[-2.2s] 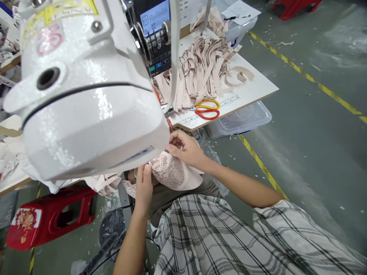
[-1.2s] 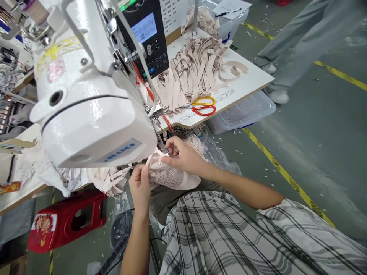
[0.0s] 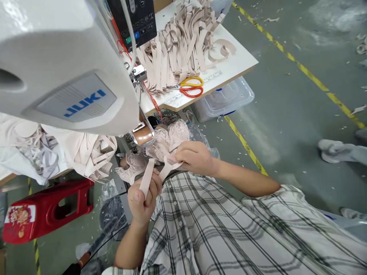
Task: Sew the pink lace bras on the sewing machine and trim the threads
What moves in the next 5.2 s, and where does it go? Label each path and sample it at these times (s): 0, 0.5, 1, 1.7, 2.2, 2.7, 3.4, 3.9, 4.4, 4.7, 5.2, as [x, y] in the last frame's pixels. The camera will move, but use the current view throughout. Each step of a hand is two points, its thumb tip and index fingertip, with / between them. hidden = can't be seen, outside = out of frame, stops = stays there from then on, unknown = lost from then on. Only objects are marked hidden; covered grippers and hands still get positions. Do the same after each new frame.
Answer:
pink lace bra: [171, 158] [160, 158] [161, 167] [163, 163] [154, 162] [137, 163] [147, 168] [142, 160] [142, 161] [143, 161] [145, 156]
left hand: [139, 188]/[147, 206] [102, 186]/[121, 200] [8, 182]/[10, 182] [153, 161]/[156, 167] [156, 169]/[154, 167] unknown
right hand: [173, 158]/[176, 163] [165, 165]/[170, 162] [185, 154]/[184, 156] [153, 157]/[153, 157] [159, 140]/[163, 144] [145, 159]/[147, 159] [178, 131]/[181, 129] [151, 159]/[148, 159] [156, 163]/[156, 166] [156, 163]/[159, 166] [161, 155]/[161, 153]

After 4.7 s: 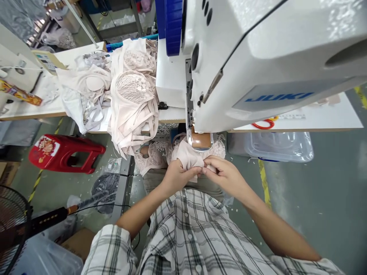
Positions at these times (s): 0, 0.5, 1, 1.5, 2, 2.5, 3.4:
pink lace bra: [190, 159] [193, 155] [203, 158] [206, 158] [210, 158] [201, 152] [196, 144]
left hand: [202, 169]/[202, 174] [198, 164]/[197, 164] [212, 167]/[212, 166] [217, 166]/[213, 167] [218, 161]/[213, 163] [185, 163]/[184, 132] [197, 156]/[201, 138]
right hand: [203, 168]/[202, 172] [213, 163]/[211, 161] [219, 167]/[219, 165] [219, 167]/[213, 167] [223, 162]/[218, 165] [222, 149]/[220, 153] [219, 135]/[213, 134]

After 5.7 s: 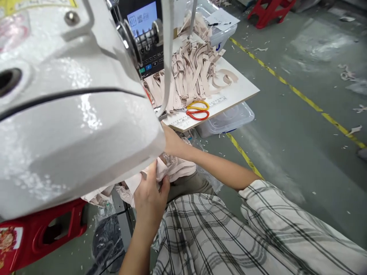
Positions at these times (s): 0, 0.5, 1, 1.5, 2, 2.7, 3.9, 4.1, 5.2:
pink lace bra: [163, 168] [159, 170] [160, 173] [195, 199] [174, 186] [167, 186] [164, 188] [163, 190] [158, 189]
red and yellow scissors: [194, 111] [194, 111] [194, 111] [194, 111] [194, 111] [194, 111] [192, 186] stops
left hand: [162, 176]/[150, 159] [161, 177]/[149, 160] [184, 193]/[154, 177] [180, 211]/[185, 193] [170, 187]/[172, 193] [165, 183]/[165, 195] [158, 182]/[163, 191] [156, 187]/[161, 193] [148, 186]/[151, 195]
right hand: [149, 140]/[144, 136] [148, 140]/[143, 135] [168, 170]/[167, 159] [189, 192]/[187, 195] [175, 183]/[169, 179] [169, 188]/[167, 187] [194, 196]/[184, 184] [192, 194]/[183, 185] [192, 189]/[184, 179]

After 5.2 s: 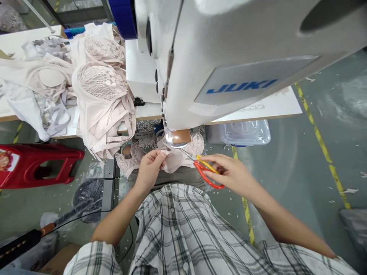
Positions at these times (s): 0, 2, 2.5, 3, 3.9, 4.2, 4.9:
pink lace bra: [175, 158] [171, 141] [168, 141] [171, 141] [179, 139] [178, 139] [181, 139]
red and yellow scissors: [204, 167] [244, 103] stops
left hand: [167, 152]/[165, 162] [182, 155]/[181, 133] [181, 152]/[180, 132] [179, 151]/[179, 131] [178, 151]/[176, 132] [180, 150]/[165, 127] [182, 153]/[166, 128]
right hand: [205, 171]/[199, 161] [187, 111]/[184, 114] unknown

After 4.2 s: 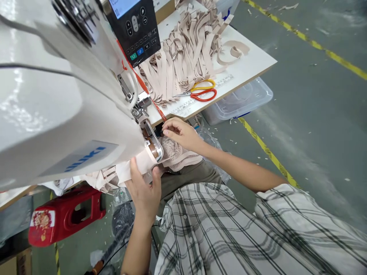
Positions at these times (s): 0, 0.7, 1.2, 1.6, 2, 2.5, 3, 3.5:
pink lace bra: [149, 160] [151, 160] [170, 170] [174, 183] [170, 189] [166, 189] [172, 191] [172, 191]
left hand: [156, 169]/[133, 156] [158, 171]/[132, 157] [177, 195]/[162, 176] [173, 198]/[176, 178] [163, 200]/[168, 209] [161, 203]/[165, 208] [156, 188]/[156, 189] [156, 186]/[155, 187]
right hand: [164, 132]/[164, 132] [167, 152]/[166, 147] [172, 172]/[181, 179] [178, 196]/[190, 197] [176, 195]/[178, 191] [172, 196]/[172, 193] [164, 191]/[164, 191] [164, 189]/[165, 190]

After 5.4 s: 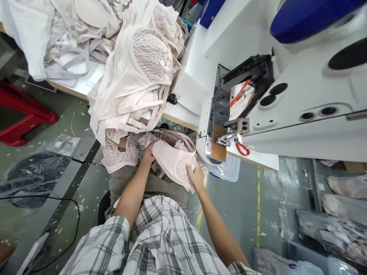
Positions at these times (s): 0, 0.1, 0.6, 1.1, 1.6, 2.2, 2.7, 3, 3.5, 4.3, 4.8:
pink lace bra: [119, 155] [119, 155] [119, 155] [119, 155] [119, 155] [119, 155] [119, 155] [119, 155] [129, 157] [246, 204] [230, 186]
left hand: [154, 139]/[158, 139] [154, 138]/[158, 139] [150, 148]/[156, 144] [150, 158]/[159, 147] [154, 163]/[162, 148] [142, 149]/[156, 145] [151, 153]/[161, 152] [148, 150]/[155, 155] [126, 161]/[124, 169] [239, 174]/[223, 176] [241, 180]/[232, 175]
right hand: [188, 164]/[191, 163] [189, 164]/[191, 163] [191, 167]/[192, 163] [192, 167]/[192, 163] [193, 167]/[194, 161] [192, 168]/[193, 163] [192, 168]/[193, 164] [192, 167]/[193, 164] [184, 163]/[190, 156] [306, 192]/[288, 189] [299, 108]/[299, 116]

